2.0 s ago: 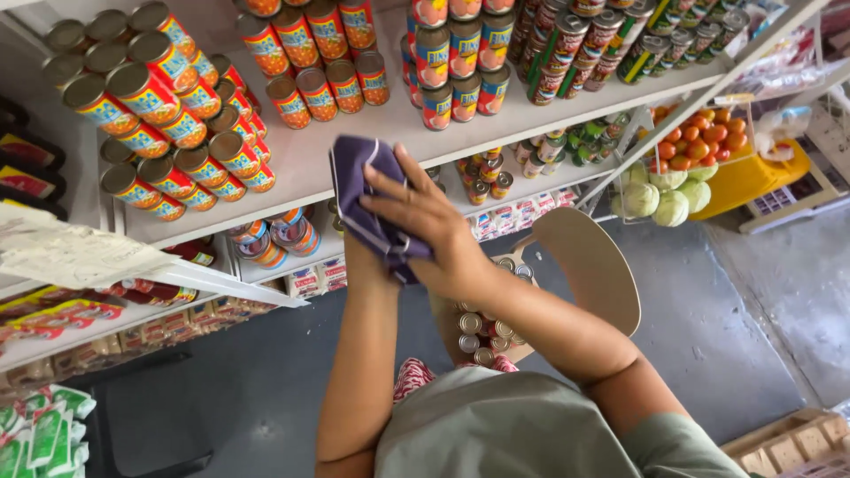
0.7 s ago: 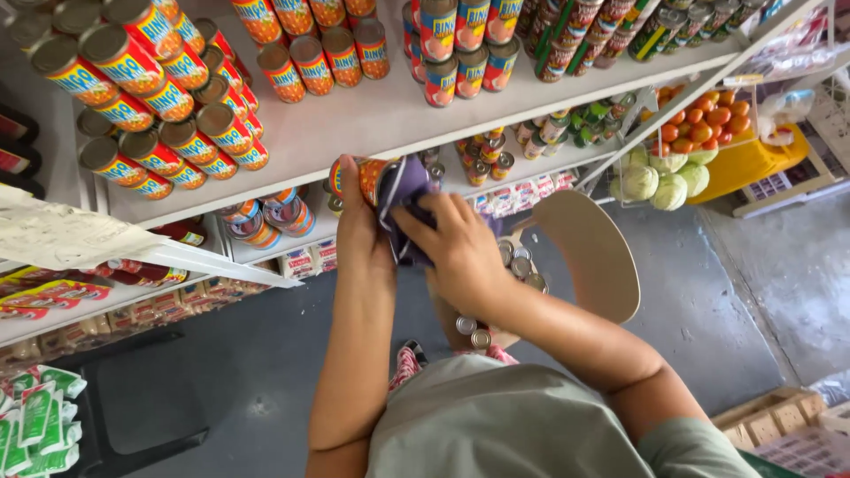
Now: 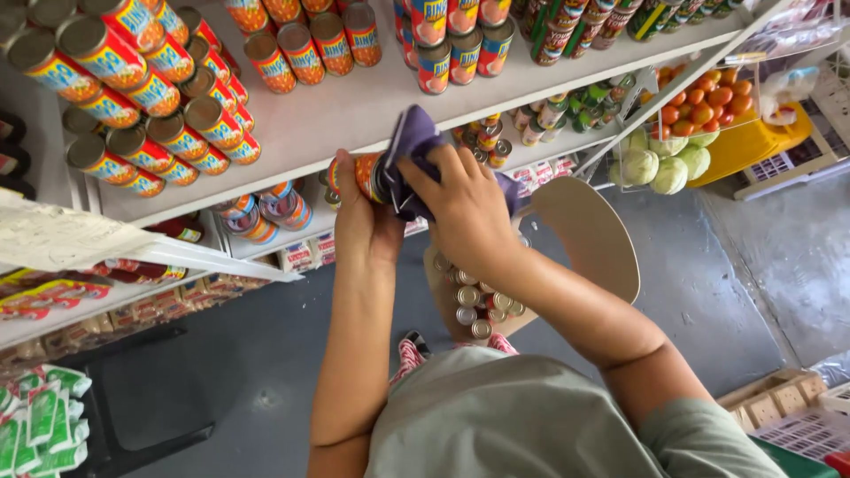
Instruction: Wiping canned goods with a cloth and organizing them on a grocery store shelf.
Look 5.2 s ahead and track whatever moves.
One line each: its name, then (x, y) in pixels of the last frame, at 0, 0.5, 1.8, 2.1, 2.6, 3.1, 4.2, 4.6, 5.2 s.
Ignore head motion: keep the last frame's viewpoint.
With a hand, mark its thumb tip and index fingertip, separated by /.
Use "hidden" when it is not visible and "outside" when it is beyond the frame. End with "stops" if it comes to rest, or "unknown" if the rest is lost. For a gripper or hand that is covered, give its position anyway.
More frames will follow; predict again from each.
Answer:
purple cloth with white stripes: (417, 162) (403, 178) (444, 150) (446, 160) (441, 150) (423, 140) (435, 139) (410, 137) (426, 158)
red-orange Bingo can: (361, 178) (362, 179) (402, 166) (404, 168) (404, 171) (404, 178) (402, 155) (394, 160) (382, 169)
left hand: (338, 155)/(373, 161) (340, 161)/(377, 165) (433, 188)/(407, 134) (444, 180)/(411, 136) (439, 188)/(410, 141) (436, 190)/(403, 142) (374, 143)/(386, 127) (374, 155)/(399, 144) (382, 161)/(355, 141)
right hand: (438, 220)/(402, 162) (425, 225)/(391, 181) (461, 188)/(441, 164) (462, 202)/(443, 178) (463, 190)/(442, 168) (446, 189)/(418, 155) (431, 168)/(430, 137) (424, 176)/(399, 134) (428, 164)/(423, 163)

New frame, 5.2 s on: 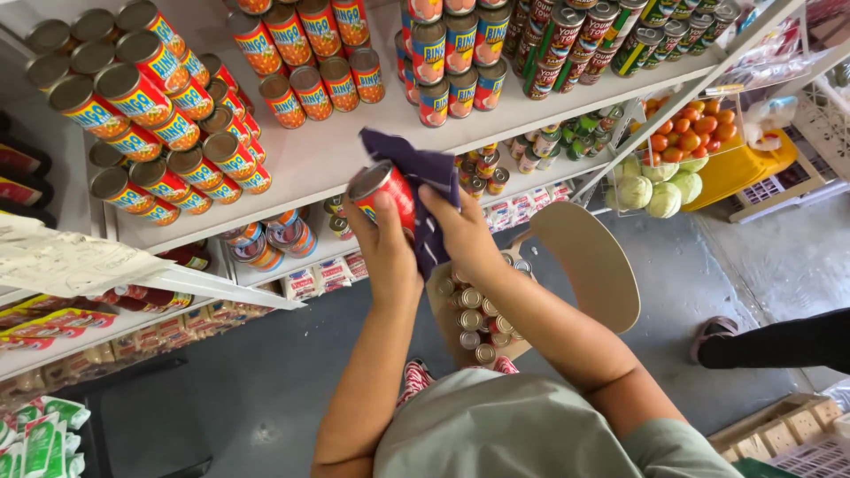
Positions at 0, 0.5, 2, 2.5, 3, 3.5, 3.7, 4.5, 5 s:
purple cloth with white stripes: (425, 186) (418, 219) (365, 169) (463, 200) (516, 335) (511, 327) (492, 304) (429, 210) (438, 136)
red-orange Bingo can: (384, 197) (355, 188) (306, 119) hidden hidden hidden hidden (248, 112) (248, 112)
red-orange Bingo can: hidden hidden hidden hidden (452, 321) (457, 326) (432, 345) (407, 228) (386, 157)
left hand: (384, 189)/(358, 170) (398, 211)/(339, 183) (345, 149)/(308, 138) (374, 220)/(360, 200) (466, 337)/(439, 313) (471, 330)/(445, 320) (437, 343)/(418, 339) (403, 201)/(388, 202) (417, 155)/(369, 133)
right hand: (428, 191)/(422, 190) (399, 200)/(407, 200) (347, 152)/(351, 137) (462, 201)/(463, 190) (504, 328)/(509, 319) (502, 323)/(506, 313) (488, 303)/(490, 287) (430, 233)/(430, 209) (432, 180)/(428, 172)

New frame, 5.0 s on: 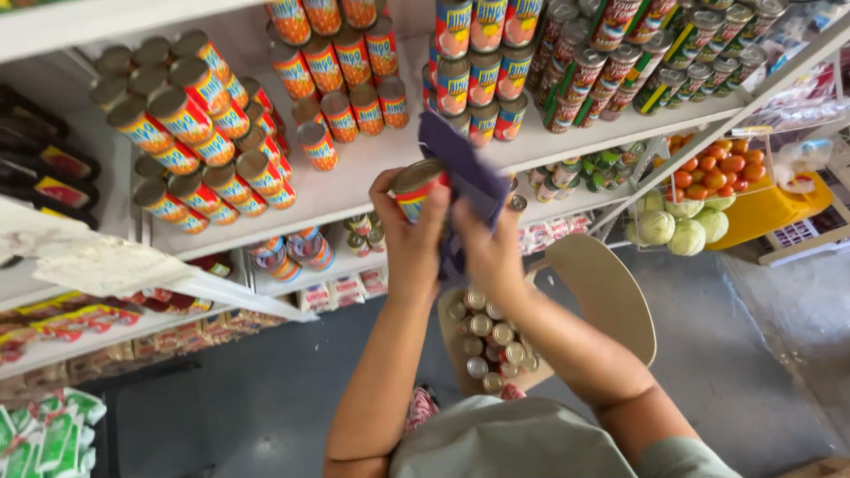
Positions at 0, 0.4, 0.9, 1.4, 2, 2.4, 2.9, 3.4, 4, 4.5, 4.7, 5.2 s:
purple cloth with white stripes: (465, 175) (410, 213) (448, 183) (411, 241) (423, 228) (430, 211) (435, 211) (438, 234) (431, 252) (459, 222) (409, 231) (435, 227)
red-orange Bingo can: (420, 191) (419, 197) (419, 204) (372, 194) (373, 205) (370, 204) (416, 247) (399, 236) (407, 239) (399, 235) (402, 237) (407, 241)
left hand: (447, 191)/(406, 171) (390, 174)/(419, 164) (380, 176)/(402, 170) (349, 180)/(385, 179) (357, 174)/(388, 190) (350, 185)/(371, 185) (389, 229)/(409, 219) (434, 245)/(407, 210) (432, 249)/(414, 214) (433, 240)/(387, 211) (433, 230)/(407, 205) (378, 215)/(395, 208)
right hand: (458, 212)/(454, 206) (425, 244)/(400, 220) (442, 204)/(440, 190) (417, 267)/(401, 237) (436, 266)/(409, 235) (437, 249)/(419, 212) (435, 221)/(431, 217) (463, 270)/(434, 244) (460, 288)/(425, 256) (478, 237)/(445, 209) (415, 267)/(395, 235) (435, 246)/(431, 249)

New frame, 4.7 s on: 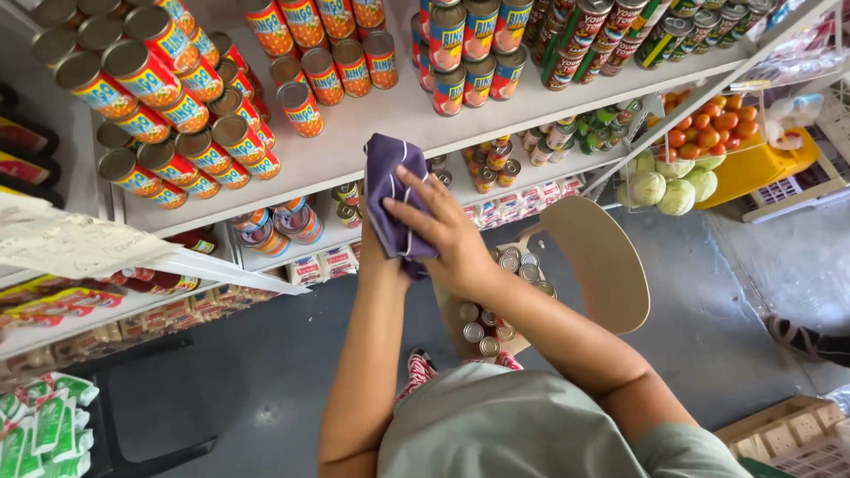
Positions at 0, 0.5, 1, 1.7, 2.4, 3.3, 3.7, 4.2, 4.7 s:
purple cloth with white stripes: (397, 197) (425, 191) (373, 203) (376, 216) (433, 194) (427, 211) (433, 196) (406, 185) (393, 154)
red-orange Bingo can: (389, 203) (394, 203) hidden hidden (393, 206) (398, 205) (383, 197) (357, 131) (345, 100)
left hand: (423, 195)/(393, 168) (362, 179)/(380, 171) (329, 187)/(374, 179) (359, 171)/(388, 170) (432, 211)/(386, 180) (436, 222)/(404, 179) (395, 170)/(351, 174) (390, 162)/(352, 139) (380, 137)/(342, 118)
right hand: (404, 235)/(381, 200) (425, 212)/(420, 215) (394, 229)/(365, 202) (389, 241)/(364, 216) (470, 214)/(430, 199) (460, 227)/(419, 218) (429, 199)/(431, 178) (382, 165)/(397, 143) (373, 133)/(382, 114)

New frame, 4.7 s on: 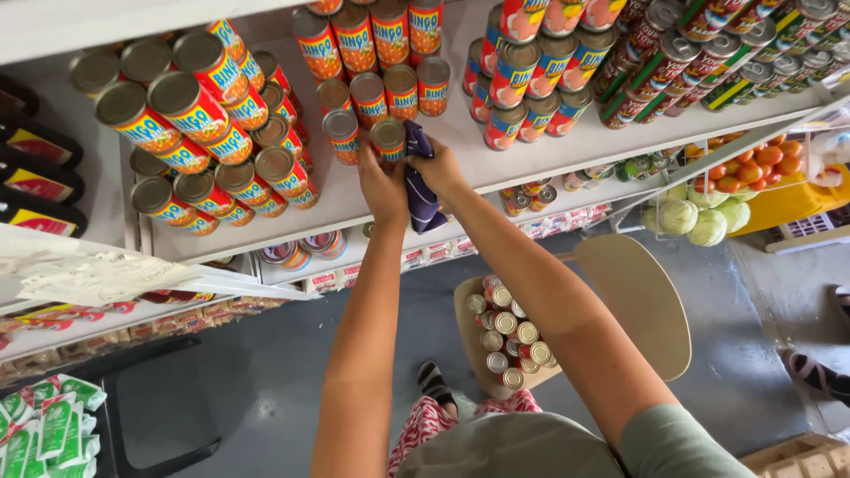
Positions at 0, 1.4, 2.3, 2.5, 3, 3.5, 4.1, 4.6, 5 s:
purple cloth with white stripes: (421, 179) (413, 182) (521, 343) (513, 335) (507, 300) (499, 285) (486, 271) (471, 272) (490, 290)
red-orange Bingo can: (388, 141) (385, 126) hidden hidden (399, 157) stops
red-orange Bingo can: hidden hidden (471, 288) (468, 288) (488, 273) (465, 287) (448, 280) (439, 282) (433, 274)
left hand: (409, 161)/(370, 139) (388, 157)/(339, 150) (461, 293)/(475, 275) (458, 293)/(470, 277) (504, 283)/(482, 254) (454, 278)/(453, 263) (421, 271)/(443, 247) (401, 262)/(437, 244) (385, 261)/(428, 245)
right hand: (402, 157)/(412, 134) (395, 144)/(409, 134) (505, 320)/(512, 312) (497, 314)/(504, 305) (487, 304)/(492, 272) (487, 284)/(490, 256) (477, 284)/(472, 266) (465, 295)/(468, 257) (490, 297)/(489, 273)

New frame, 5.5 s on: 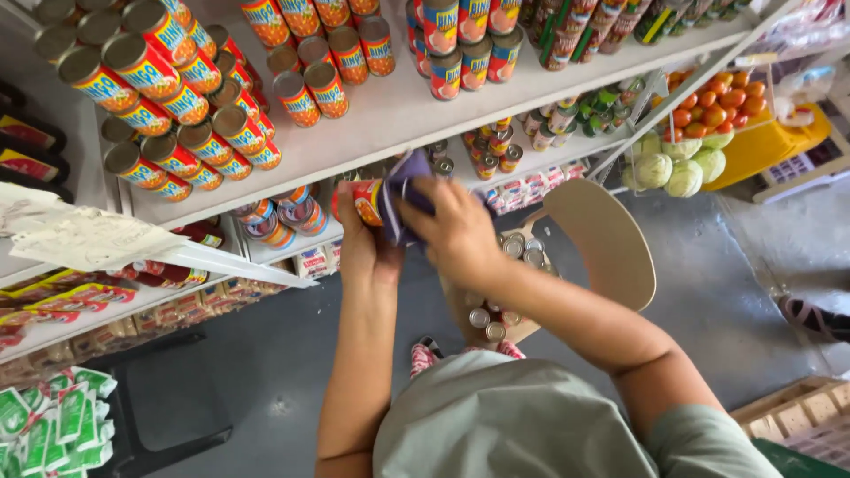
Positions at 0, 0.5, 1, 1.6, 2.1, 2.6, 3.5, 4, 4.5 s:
purple cloth with white stripes: (405, 197) (403, 221) (410, 224) (404, 220) (424, 201) (421, 184) (450, 202) (448, 220) (445, 230)
red-orange Bingo can: (364, 203) (361, 203) (360, 205) (360, 198) (356, 199) (405, 220) (421, 229) (420, 234) (418, 240)
left hand: (337, 187)/(368, 187) (329, 189)/(364, 188) (329, 186)/(364, 188) (333, 177)/(370, 184) (328, 180)/(350, 175) (365, 206)/(395, 188) (453, 247)/(422, 202) (447, 244)/(421, 208) (448, 256)/(421, 211)
right hand: (424, 226)/(395, 203) (420, 252)/(392, 228) (419, 251)/(398, 227) (419, 259)/(392, 222) (440, 226)/(411, 200) (426, 213)/(415, 191) (459, 236)/(448, 213) (457, 254)/(444, 233) (456, 259)/(445, 238)

